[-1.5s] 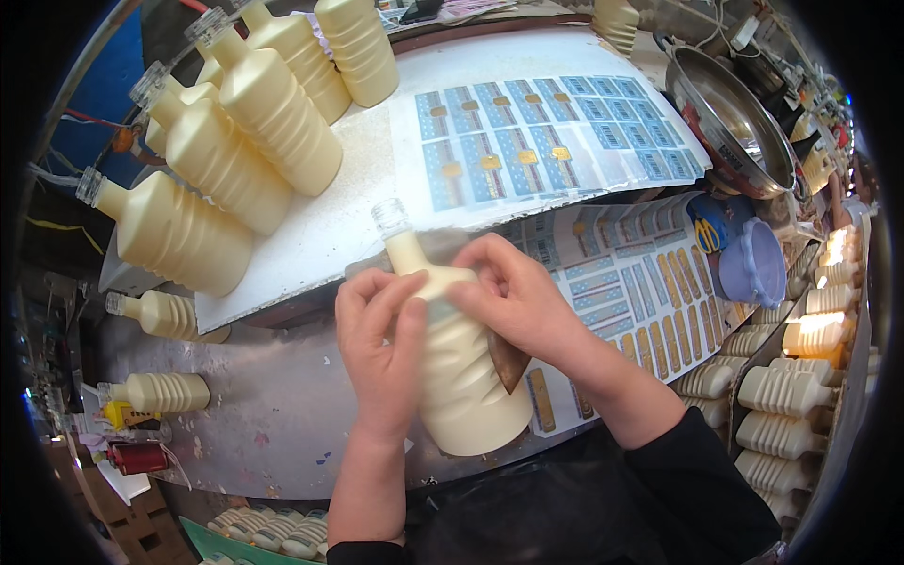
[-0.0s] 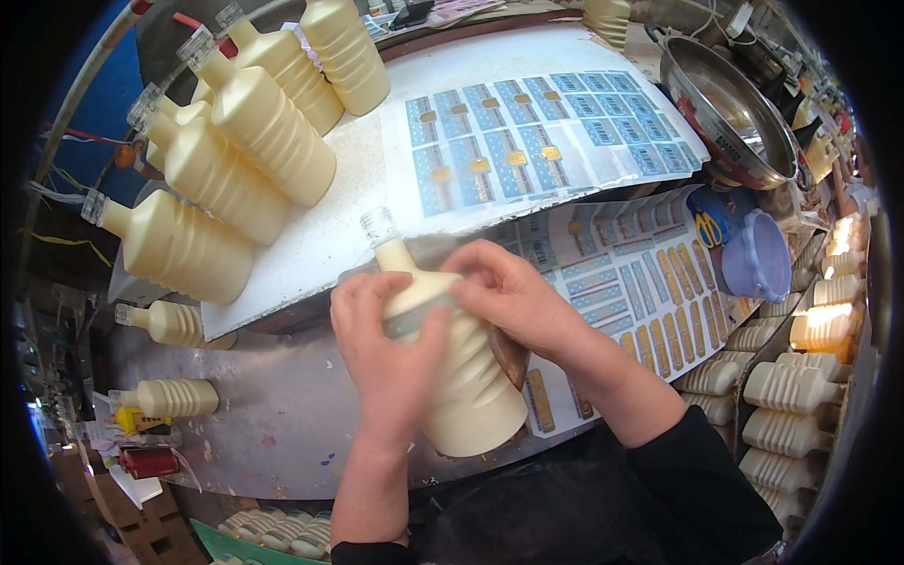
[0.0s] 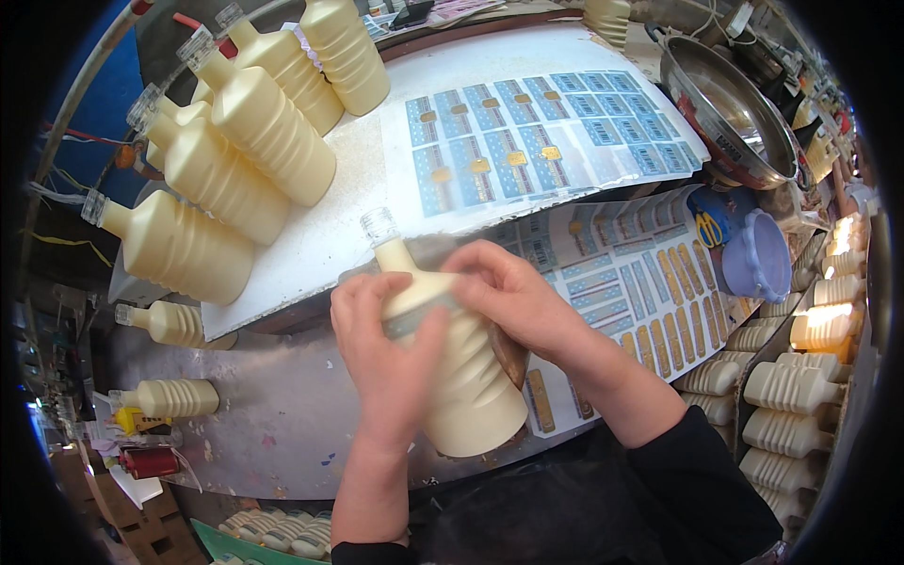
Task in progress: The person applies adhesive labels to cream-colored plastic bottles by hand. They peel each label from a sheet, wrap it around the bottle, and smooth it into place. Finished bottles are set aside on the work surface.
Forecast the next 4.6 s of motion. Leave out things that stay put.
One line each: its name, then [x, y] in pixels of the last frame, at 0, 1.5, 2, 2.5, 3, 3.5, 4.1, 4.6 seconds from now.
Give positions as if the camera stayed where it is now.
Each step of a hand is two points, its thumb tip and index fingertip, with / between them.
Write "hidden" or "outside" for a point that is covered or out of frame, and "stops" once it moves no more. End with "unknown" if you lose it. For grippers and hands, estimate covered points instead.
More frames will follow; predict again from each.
brown scraper card: [511, 359] [456, 307] [505, 269] [500, 268] [495, 267] [420, 334] [401, 308] [362, 262]
blue strip label: [421, 315] [415, 320] [424, 311] [414, 312] [425, 310] [437, 302] [434, 305] [425, 309]
left hand: [437, 314]/[404, 284] [393, 319]/[380, 292] [387, 349]/[368, 319] [454, 390]/[393, 329] [462, 396]/[400, 330] [489, 376]/[414, 328] [492, 378]/[411, 328] [387, 306]/[392, 292]
right hand: [448, 286]/[445, 274] [466, 305]/[471, 270] [515, 268]/[522, 237] [479, 406]/[462, 397] [506, 275]/[506, 249] [462, 361]/[431, 350] [421, 313]/[405, 288] [393, 281]/[364, 220]

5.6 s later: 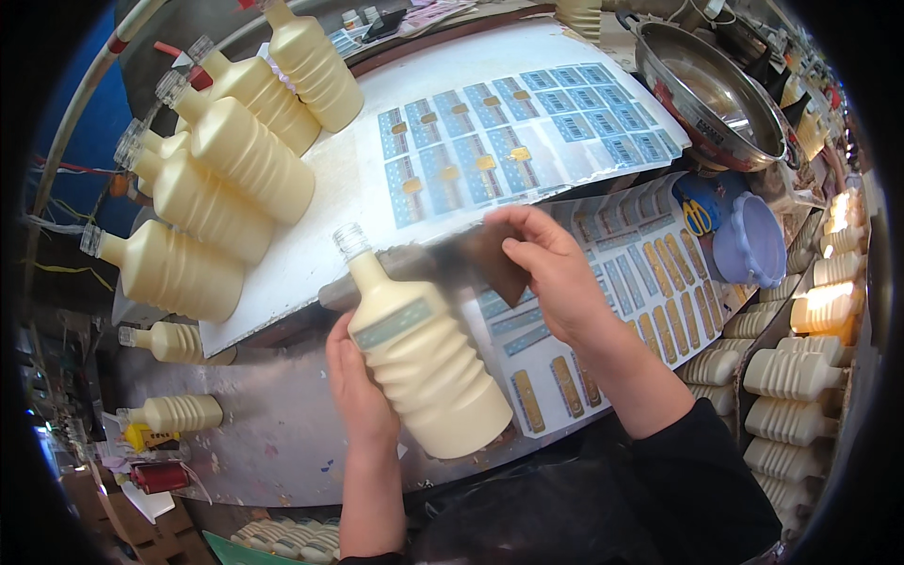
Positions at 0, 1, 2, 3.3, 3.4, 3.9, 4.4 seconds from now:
cream ribbed bottle: [420, 360] [426, 356] [429, 357] [427, 354] [428, 353] [429, 353] [458, 400]
brown scraper card: [499, 264] [487, 352] [440, 235] [412, 247] [431, 234] [393, 249] hidden
blue strip label: [391, 325] [404, 323] [408, 315] [402, 316] [407, 312] [397, 315] hidden
left hand: [343, 339]/[354, 308] [460, 382]/[366, 328] [457, 375]/[354, 327] [449, 381]/[381, 335] [446, 383]/[383, 334] [446, 378]/[383, 332] [447, 366]/[386, 325]
right hand: [503, 239]/[484, 222] [423, 298]/[434, 284] [443, 237]/[459, 192] [421, 248]/[421, 206] [436, 238]/[440, 196] [400, 252]/[398, 213] [346, 294]/[324, 264]

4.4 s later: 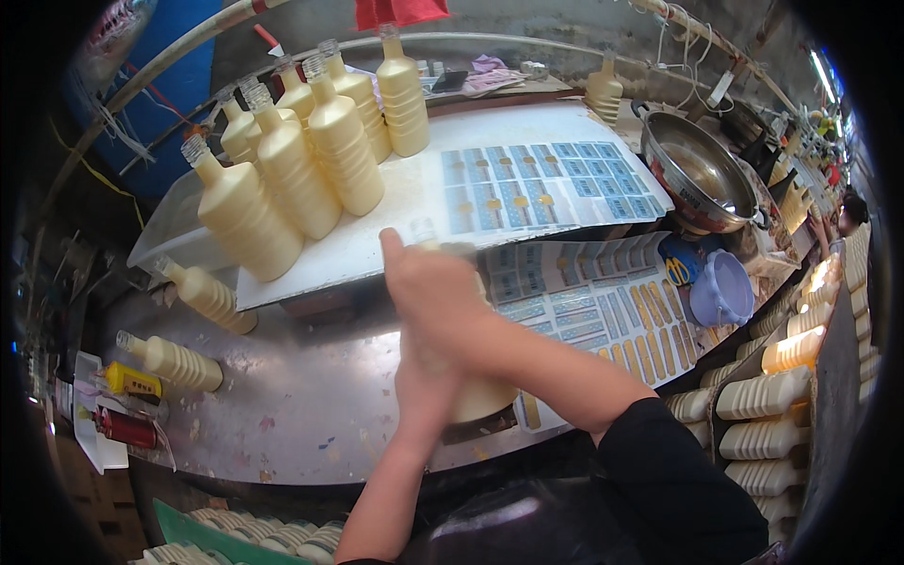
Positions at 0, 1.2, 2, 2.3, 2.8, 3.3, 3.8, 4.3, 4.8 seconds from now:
cream ribbed bottle: [473, 384] [455, 339] stops
brown scraper card: hidden [458, 305] [516, 403] [540, 382] hidden hidden hidden hidden hidden
blue rectangular barcode label: [620, 208] [620, 208] [620, 208] [620, 208] [620, 208] [620, 206] [612, 207] [477, 390] [474, 391]
left hand: [472, 348]/[421, 314] [467, 342]/[415, 308] [477, 387]/[414, 343] [461, 394]/[407, 351] [461, 400]/[404, 354] [463, 402]/[406, 354] [465, 396]/[410, 351] [454, 402]/[414, 351] [462, 388]/[412, 354]
right hand: [405, 272]/[395, 243] [475, 323]/[459, 305] [492, 359]/[498, 316] [510, 330]/[507, 314] [556, 249]/[551, 225] [614, 239]/[612, 222] [613, 232]/[612, 217] [513, 398]/[503, 389] [513, 408]/[498, 402]

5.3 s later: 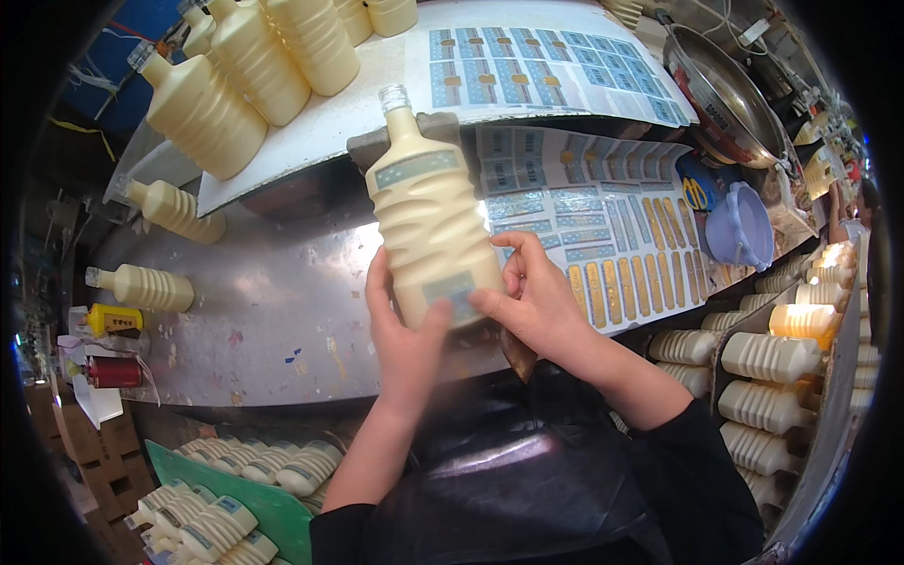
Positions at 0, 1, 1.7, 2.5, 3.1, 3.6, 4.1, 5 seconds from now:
brown scraper card: [518, 355] [520, 354] [518, 355] [517, 355] [517, 354] [521, 346] [467, 283] [506, 278]
right hand: [475, 298]/[500, 242] [471, 297]/[496, 244] [472, 294]/[494, 244] [470, 298]/[496, 247] [470, 296]/[495, 247] [473, 287]/[494, 244] [477, 290]/[472, 257] [507, 284]/[519, 248]

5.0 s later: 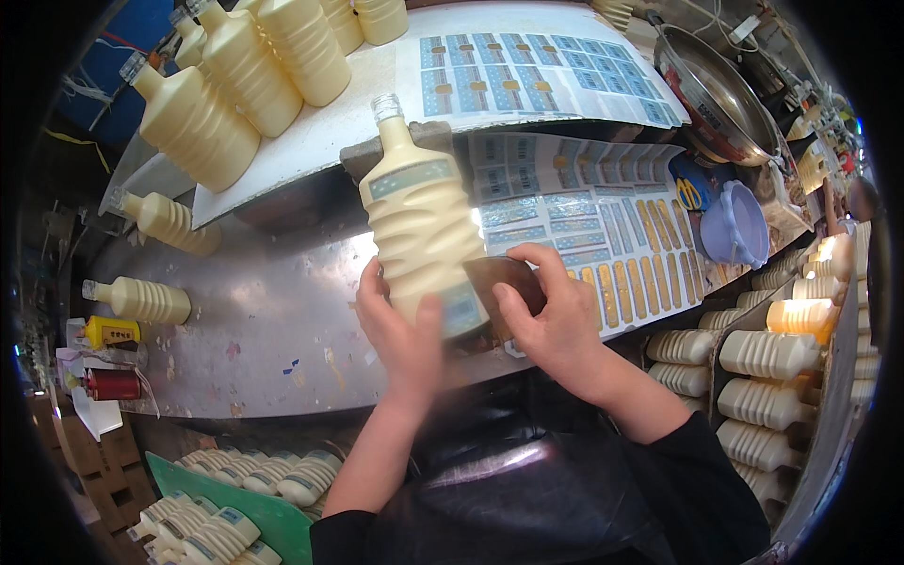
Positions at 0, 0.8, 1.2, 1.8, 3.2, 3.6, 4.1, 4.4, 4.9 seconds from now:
brown scraper card: [500, 285] [484, 310] [477, 322] [461, 301] [562, 359] [561, 371] [561, 385] [556, 380] [505, 251]
blue rectangular barcode label: [456, 309] [455, 300] [440, 301] [437, 307] hidden hidden hidden hidden hidden
gold strip label: hidden [516, 313] [516, 313] [516, 313] [516, 313] [505, 310] [521, 321] [479, 301] [419, 190]
left hand: [431, 297]/[374, 259] [382, 296]/[391, 280] [445, 315]/[391, 285] [426, 323]/[385, 281] [435, 327]/[436, 292] [457, 340]/[455, 314] [526, 347]/[519, 325] [485, 308]/[477, 298] [380, 208]/[380, 214]
right hand: [502, 291]/[513, 255] [448, 373]/[426, 353] [479, 306]/[489, 275] [462, 312]/[463, 288] [539, 306]/[517, 277] [523, 373]/[521, 346] [540, 322]/[520, 323] [516, 319]/[500, 265] [452, 183]/[458, 194]

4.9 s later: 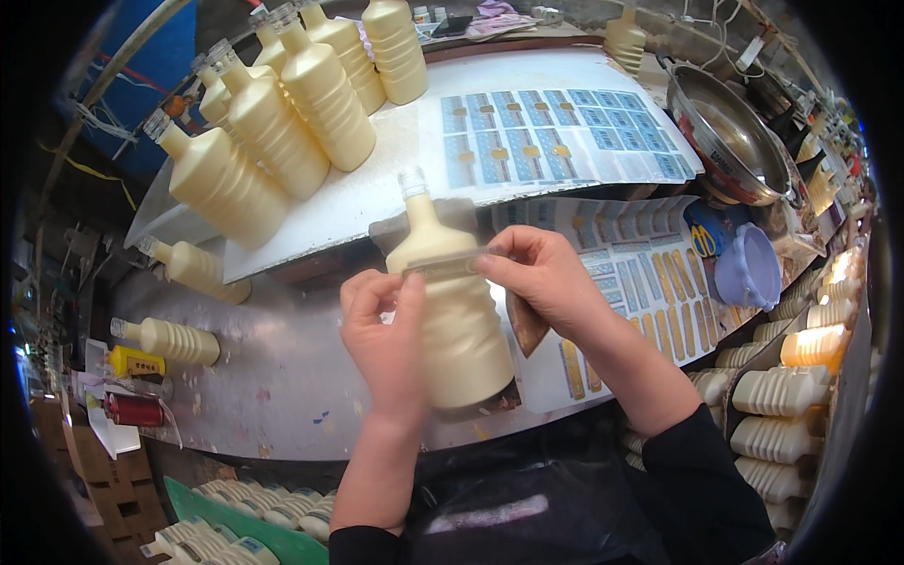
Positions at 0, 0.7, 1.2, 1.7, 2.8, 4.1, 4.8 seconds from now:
brown scraper card: [525, 323] [497, 324] [511, 318] [508, 318] [513, 321] stops
left hand: [408, 283]/[408, 287] [412, 262]/[398, 249] [412, 264]/[399, 251] [425, 263]/[398, 251] [420, 264]/[398, 252] [420, 263]/[399, 251] [360, 278]/[413, 257]
right hand: [477, 260]/[482, 269] [459, 259]/[473, 266] [464, 249]/[470, 244] [455, 252]/[464, 249] [463, 249]/[461, 246] [470, 249]/[458, 244] [471, 248]/[463, 246]

